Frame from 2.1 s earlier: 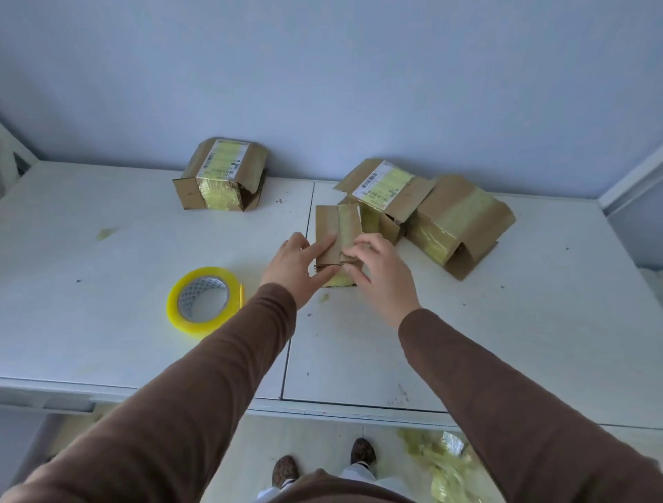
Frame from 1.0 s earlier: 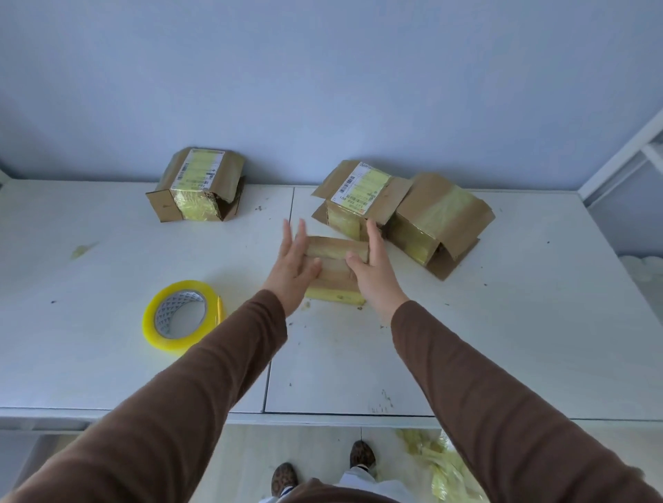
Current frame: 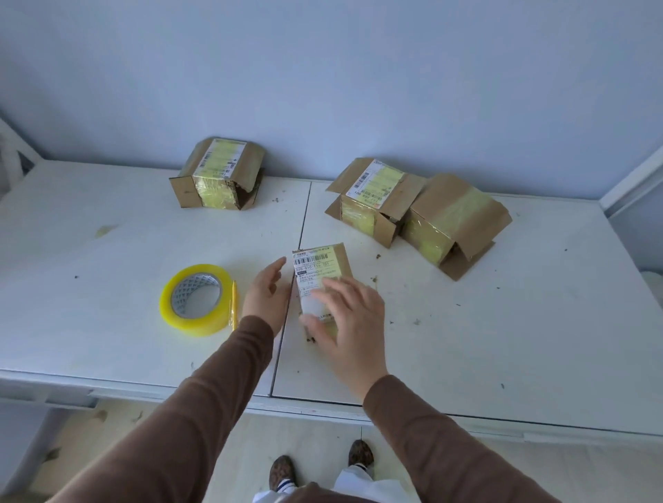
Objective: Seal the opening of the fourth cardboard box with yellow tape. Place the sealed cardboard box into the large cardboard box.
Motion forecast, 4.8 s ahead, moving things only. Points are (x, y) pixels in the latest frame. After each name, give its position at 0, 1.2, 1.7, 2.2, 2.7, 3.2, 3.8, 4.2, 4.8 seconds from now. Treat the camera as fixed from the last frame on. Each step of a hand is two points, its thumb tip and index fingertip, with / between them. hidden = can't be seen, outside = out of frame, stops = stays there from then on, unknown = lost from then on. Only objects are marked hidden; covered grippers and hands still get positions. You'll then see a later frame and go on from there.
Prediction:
small taped cardboard box: (323, 288) (265, 270) outside outside outside outside outside outside outside
left hand: (288, 279)/(286, 261) (242, 266)/(241, 250) outside outside outside outside outside outside outside
right hand: (307, 310)/(315, 290) (286, 258)/(284, 249) outside outside outside outside outside outside outside

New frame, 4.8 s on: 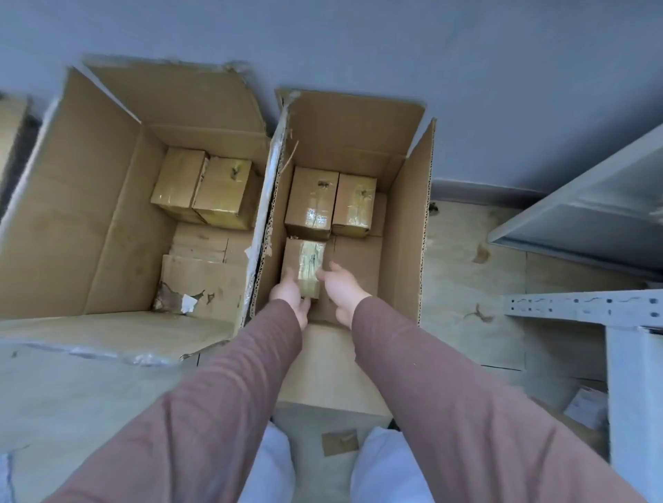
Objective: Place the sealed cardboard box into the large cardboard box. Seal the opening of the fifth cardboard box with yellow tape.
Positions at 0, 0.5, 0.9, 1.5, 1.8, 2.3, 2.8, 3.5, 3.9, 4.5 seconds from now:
small taped cardboard box: (304, 267) (294, 348) hidden hidden hidden hidden hidden hidden hidden hidden
left hand: (292, 264)/(299, 274) (390, 125)/(382, 174) unknown
right hand: (321, 275)/(333, 265) (538, 158)/(507, 161) unknown

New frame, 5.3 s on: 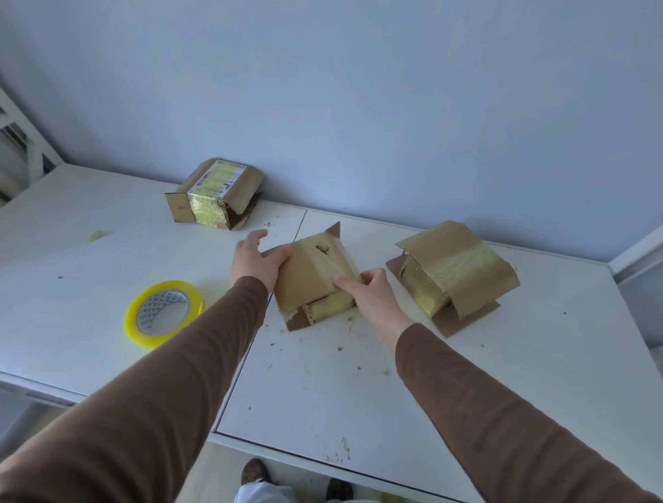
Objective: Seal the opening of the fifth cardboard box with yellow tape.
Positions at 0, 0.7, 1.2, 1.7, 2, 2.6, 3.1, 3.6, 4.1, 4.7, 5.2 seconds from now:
yellow tape roll: (164, 314) (164, 314) (164, 314) (164, 314) (164, 314) (164, 314) (164, 314) (167, 310) (198, 325) (225, 332) (228, 328)
yellow utility knife: (195, 338) (195, 338) (195, 338) (195, 338) (195, 338) (195, 338) (195, 338) (195, 338) (201, 289) (223, 281) (227, 278)
left hand: (288, 243)/(267, 231) (284, 269)/(283, 263) (285, 267)/(283, 263) (292, 260)/(274, 255) (291, 261)/(292, 254) (310, 266)/(320, 263) (316, 270)/(306, 268) (185, 347)/(188, 293) (214, 307)/(211, 269) (242, 300)/(246, 295) (243, 295)/(250, 290)
right hand: (336, 272)/(358, 273) (325, 239)/(344, 219) (359, 240)/(351, 238) (352, 254)/(363, 249) (348, 259)/(343, 256) (339, 266)/(337, 262) (345, 270)/(362, 259) (207, 339)/(211, 327) (216, 298)/(216, 299) (245, 290)/(243, 285) (240, 274)/(245, 263)

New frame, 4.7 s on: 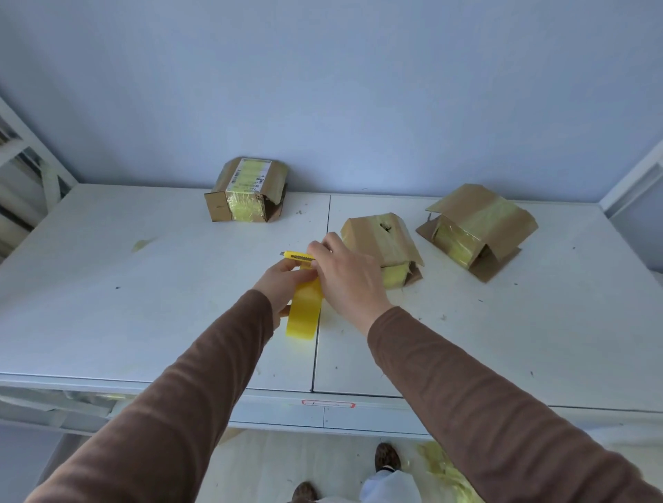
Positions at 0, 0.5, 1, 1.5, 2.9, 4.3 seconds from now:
yellow tape roll: (305, 304) (306, 300) (304, 302) (321, 276) (436, 314) (411, 305)
yellow utility knife: (300, 256) (300, 255) (349, 190) (363, 249) (454, 261) (421, 259)
left hand: (317, 272)/(318, 268) (316, 267)/(320, 263) (315, 270)/(328, 268) (325, 233)/(334, 234) (389, 192)/(389, 204) (387, 213)/(378, 228)
right hand: (320, 262)/(317, 257) (314, 248)/(309, 241) (367, 196)/(355, 205) (345, 249)/(333, 240) (422, 271)/(417, 257) (390, 271)/(396, 272)

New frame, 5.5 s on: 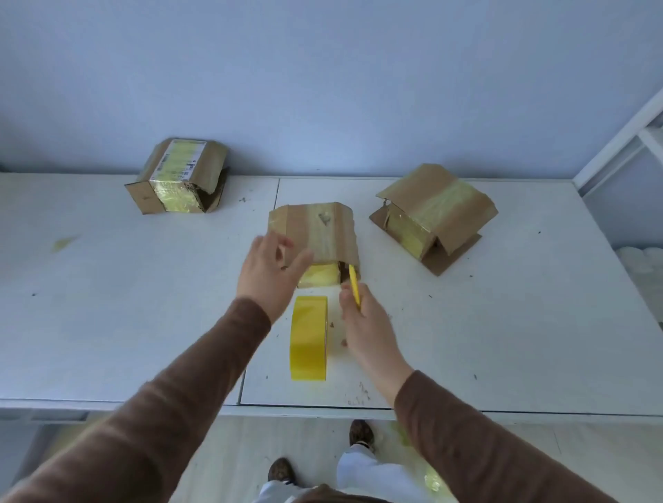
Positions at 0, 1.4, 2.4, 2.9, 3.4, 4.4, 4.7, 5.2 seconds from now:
small cardboard box with a label and a torn hole: (316, 241) (316, 241) (316, 241) (316, 241) (316, 241) (316, 241) (316, 241) (297, 231)
yellow tape roll: (309, 337) (282, 320) (283, 325) (302, 313) (316, 300) (307, 297) (288, 323) (297, 331)
yellow utility knife: (354, 286) (321, 254) (315, 295) (328, 289) (350, 279) (326, 300) (339, 359) (344, 340)
left hand: (309, 253)/(293, 251) (309, 278)/(305, 284) (303, 297)/(318, 280) (310, 306)/(299, 261) (324, 301)/(312, 254) (318, 304)/(298, 264) (328, 338)/(323, 292) (310, 248)/(307, 220)
right hand: (344, 286)/(337, 292) (345, 270)/(317, 239) (305, 289)/(304, 275) (313, 298)/(319, 278) (339, 273)/(347, 281) (334, 293)/(330, 297) (340, 322)/(339, 329) (316, 248)/(321, 238)

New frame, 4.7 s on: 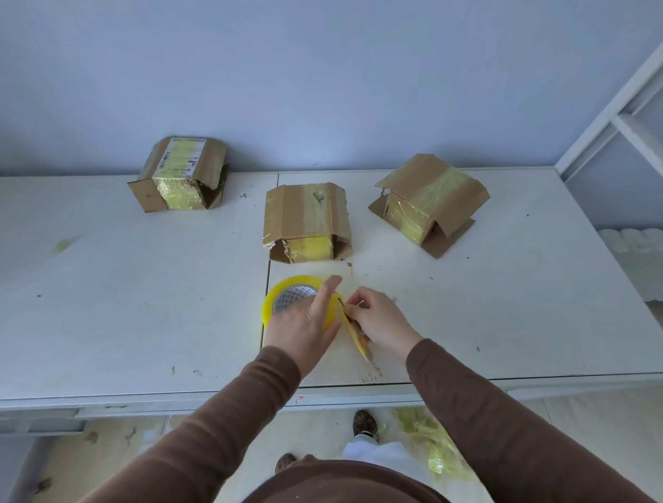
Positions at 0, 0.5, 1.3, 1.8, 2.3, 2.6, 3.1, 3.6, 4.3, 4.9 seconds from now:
small cardboard box with a label and a torn hole: (307, 221) (308, 218) (318, 218) (316, 217) (315, 209) (311, 209) (319, 202) (323, 204) (326, 204) (332, 205)
yellow utility knife: (355, 334) (359, 319) stops
left hand: (340, 319)/(334, 276) (317, 237)/(311, 210) (314, 211)/(306, 189) (291, 204)/(303, 206) (308, 172)/(304, 152) (284, 211)/(278, 217) (326, 210)/(315, 191) (323, 200)/(301, 190) (309, 190)/(294, 195) (313, 202)/(301, 198)
right hand: (349, 305)/(349, 312) (323, 236)/(326, 226) (328, 211)/(328, 190) (337, 204)/(354, 194) (333, 219)/(370, 231) (326, 208)/(341, 202) (348, 209)/(336, 210) (335, 201)/(345, 183) (340, 186)/(350, 181) (356, 195)/(364, 191)

